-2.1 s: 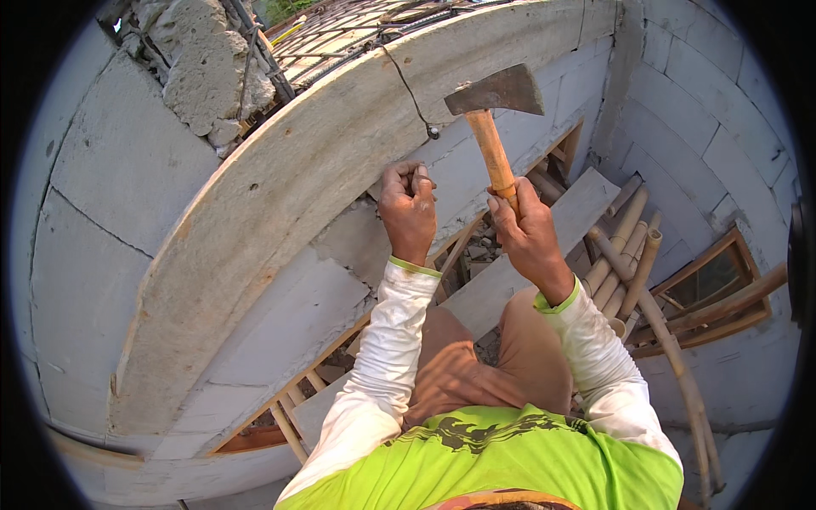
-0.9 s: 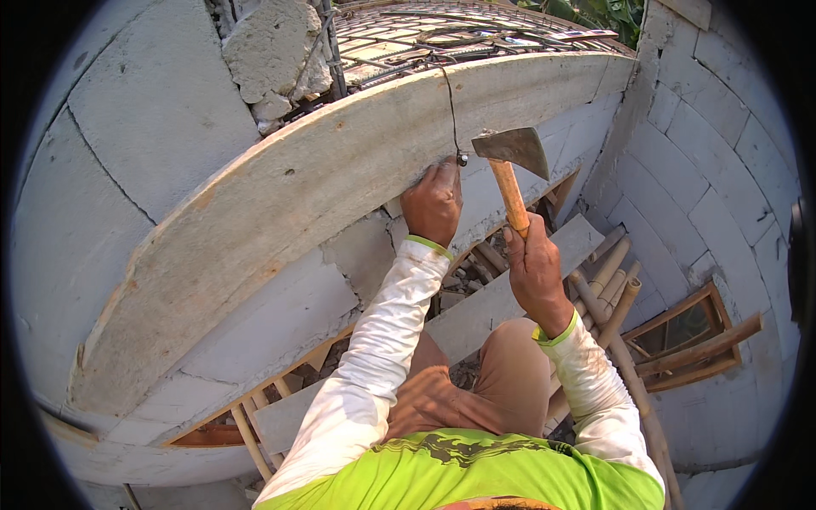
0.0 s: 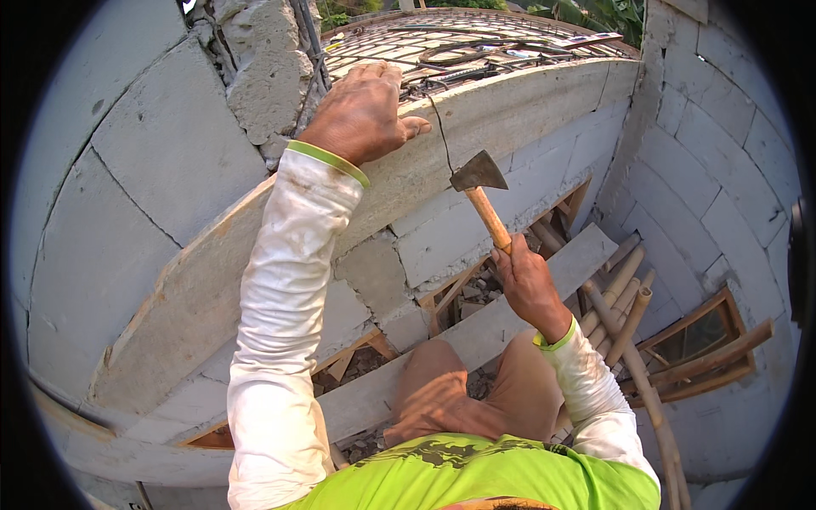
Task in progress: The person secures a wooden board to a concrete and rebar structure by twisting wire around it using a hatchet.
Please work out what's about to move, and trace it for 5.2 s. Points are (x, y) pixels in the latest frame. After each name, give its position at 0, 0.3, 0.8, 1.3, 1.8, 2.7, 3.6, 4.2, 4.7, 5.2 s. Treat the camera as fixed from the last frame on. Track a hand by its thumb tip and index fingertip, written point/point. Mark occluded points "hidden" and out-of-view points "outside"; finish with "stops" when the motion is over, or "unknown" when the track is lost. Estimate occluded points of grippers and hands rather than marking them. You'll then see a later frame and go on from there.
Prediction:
hatchet with wooden handle: (481, 199) (486, 200) (531, 195) (497, 200) (485, 197) (509, 231) (577, 165) (504, 49) (462, 69) (451, 64)
left hand: (420, 122)/(389, 66) (429, 154)/(391, 114) (420, 147)/(407, 114) (428, 149)/(409, 113) (431, 151)/(408, 122) (430, 146)/(404, 106) (439, 145)/(402, 103) (426, 174)/(391, 118) (431, 156)/(405, 137) (441, 150)/(420, 150)
right hand: (497, 254)/(509, 251) (499, 254)/(512, 252) (508, 246)/(513, 244) (506, 249)/(512, 246) (500, 251)/(511, 252) (495, 269)/(491, 275) (527, 190)/(529, 172) (498, 89)/(506, 99) (479, 83)/(483, 89) (471, 85)/(469, 83)

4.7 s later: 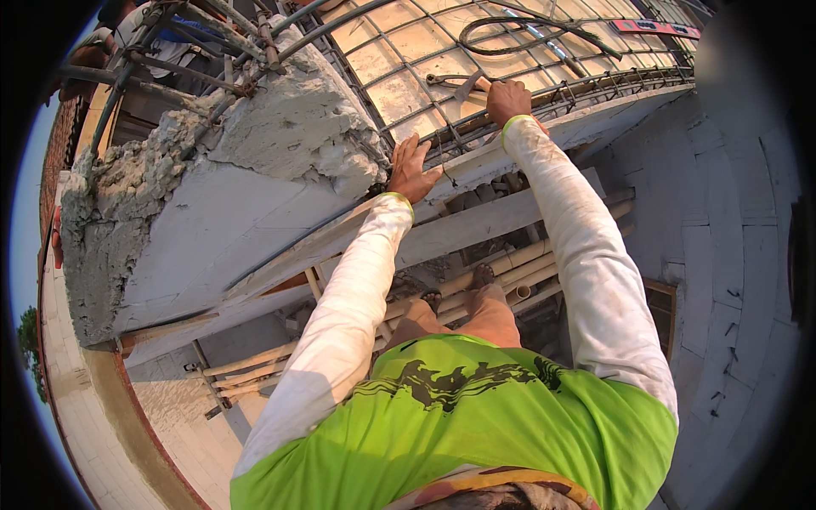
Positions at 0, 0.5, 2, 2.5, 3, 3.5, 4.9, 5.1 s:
thin black tie wire: (442, 166) (442, 166) (430, 144) (442, 151) (438, 152) (447, 160) (433, 162) (472, 149)
left hand: (441, 171)/(428, 143) (448, 162)/(437, 152) (451, 150)/(435, 144) (444, 152)/(427, 121) (436, 155)/(432, 146) (441, 166)/(436, 154) (439, 159)/(439, 155) (457, 143)/(456, 144)
right hand: (496, 95)/(500, 94) (486, 105)/(487, 96) (441, 137)/(447, 131) (452, 141)/(453, 147) (444, 142)/(444, 150) (454, 150)/(458, 158) (449, 153)/(448, 156) (479, 145)/(481, 142)

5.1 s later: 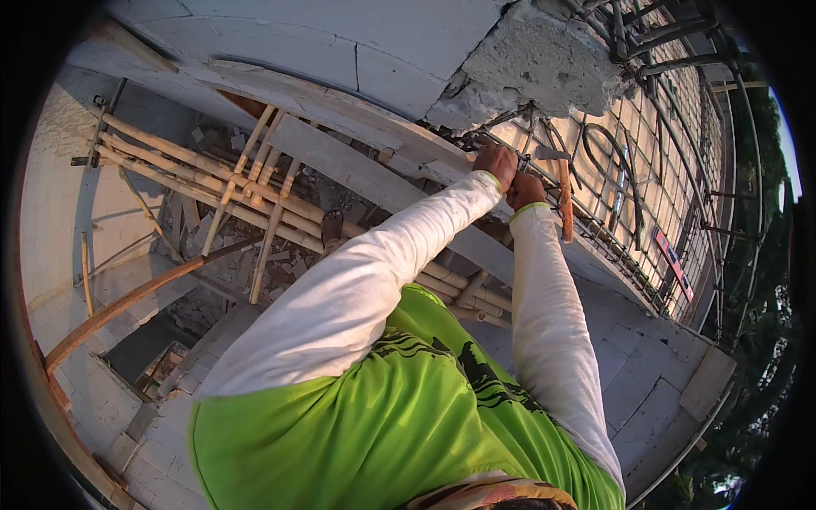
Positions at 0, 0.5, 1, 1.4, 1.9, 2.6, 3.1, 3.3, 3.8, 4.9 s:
thin black tie wire: (511, 182) (509, 176) (493, 166) (490, 158) (499, 163) (512, 161) (482, 162) (499, 169) (485, 168) (489, 175)
left hand: (509, 168)/(506, 166) (496, 169)/(489, 160) (488, 169)/(487, 160) (490, 165)/(487, 156) (491, 163)/(495, 154) (515, 151)/(505, 158) (481, 148)/(474, 141) (487, 154)/(492, 149) (486, 157)/(488, 149) (480, 167)/(474, 166)
right hand: (505, 179)/(508, 179) (515, 170)/(510, 172) (499, 168)/(501, 162) (504, 158)/(511, 155) (510, 152)/(509, 165) (522, 162)/(522, 169) (489, 166)/(491, 164) (514, 172)/(508, 175) (503, 161)/(494, 162) (489, 176)/(492, 175)

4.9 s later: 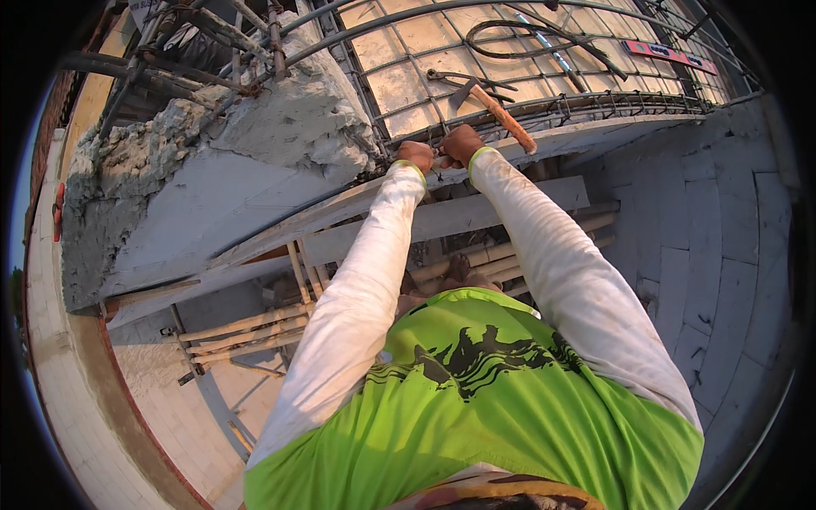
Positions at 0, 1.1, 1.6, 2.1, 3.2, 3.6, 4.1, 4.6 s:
thin black tie wire: (436, 156) (419, 159) (413, 150) (422, 152) (422, 146) (415, 146) (395, 150) (419, 144)
left hand: (423, 159)/(418, 163) (418, 173)/(414, 165) (405, 160)/(407, 161) (416, 165)/(413, 162) (411, 159)/(409, 153) (401, 139)/(400, 136) (385, 129)/(378, 134) (405, 136)/(402, 134)
right hand: (437, 156)/(441, 152) (421, 147)/(431, 153) (419, 128)/(422, 127) (427, 132)/(424, 142) (434, 122)/(439, 119) (434, 145)/(431, 144) (404, 142)/(407, 135) (433, 140)/(436, 136)

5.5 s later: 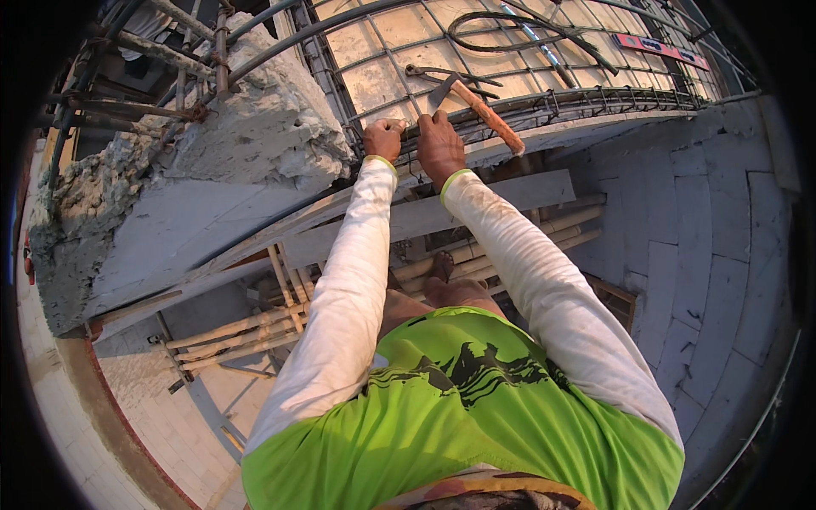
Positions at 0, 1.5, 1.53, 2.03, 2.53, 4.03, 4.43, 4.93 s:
thin black tie wire: (411, 131) (406, 124) (406, 124) (407, 124) (409, 130) (417, 144) (419, 152) (421, 167)
left hand: (404, 122)/(399, 124) (404, 129)/(397, 127) (404, 129)/(398, 128) (405, 131)/(400, 129) (407, 132)/(403, 130) (402, 146)/(404, 145) (401, 140)/(399, 138) (397, 161)/(388, 155)
right hand: (426, 137)/(423, 130) (409, 120)/(406, 114) (410, 120)/(406, 115) (412, 118)/(409, 117) (410, 124)/(415, 120) (415, 135)/(422, 141) (415, 139)/(425, 149) (495, 113)/(504, 103)

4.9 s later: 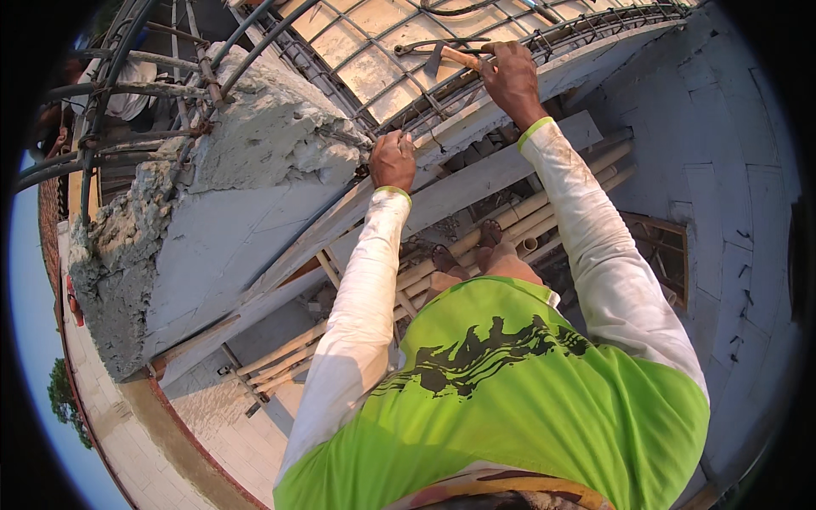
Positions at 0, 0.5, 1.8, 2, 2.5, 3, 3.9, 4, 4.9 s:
hatchet with wooden handle: (464, 60) (449, 54) (443, 190) (440, 167) (450, 165) (456, 186) (458, 174) (449, 178) (420, 157)
left hand: (407, 140)/(397, 137) (410, 133)/(398, 131) (392, 124)/(397, 109) (395, 123)/(401, 109) (393, 122)/(398, 111) (398, 123)/(403, 112) (398, 125)/(403, 114) (394, 123)/(398, 112) (391, 118)/(390, 111)
right hand: (481, 67)/(486, 56) (469, 70)/(469, 61) (430, 186)/(438, 188) (430, 182)/(438, 186) (434, 182)/(438, 187) (432, 185)/(439, 186) (438, 187)/(443, 194) (434, 188)/(439, 196) (422, 185)/(429, 188)

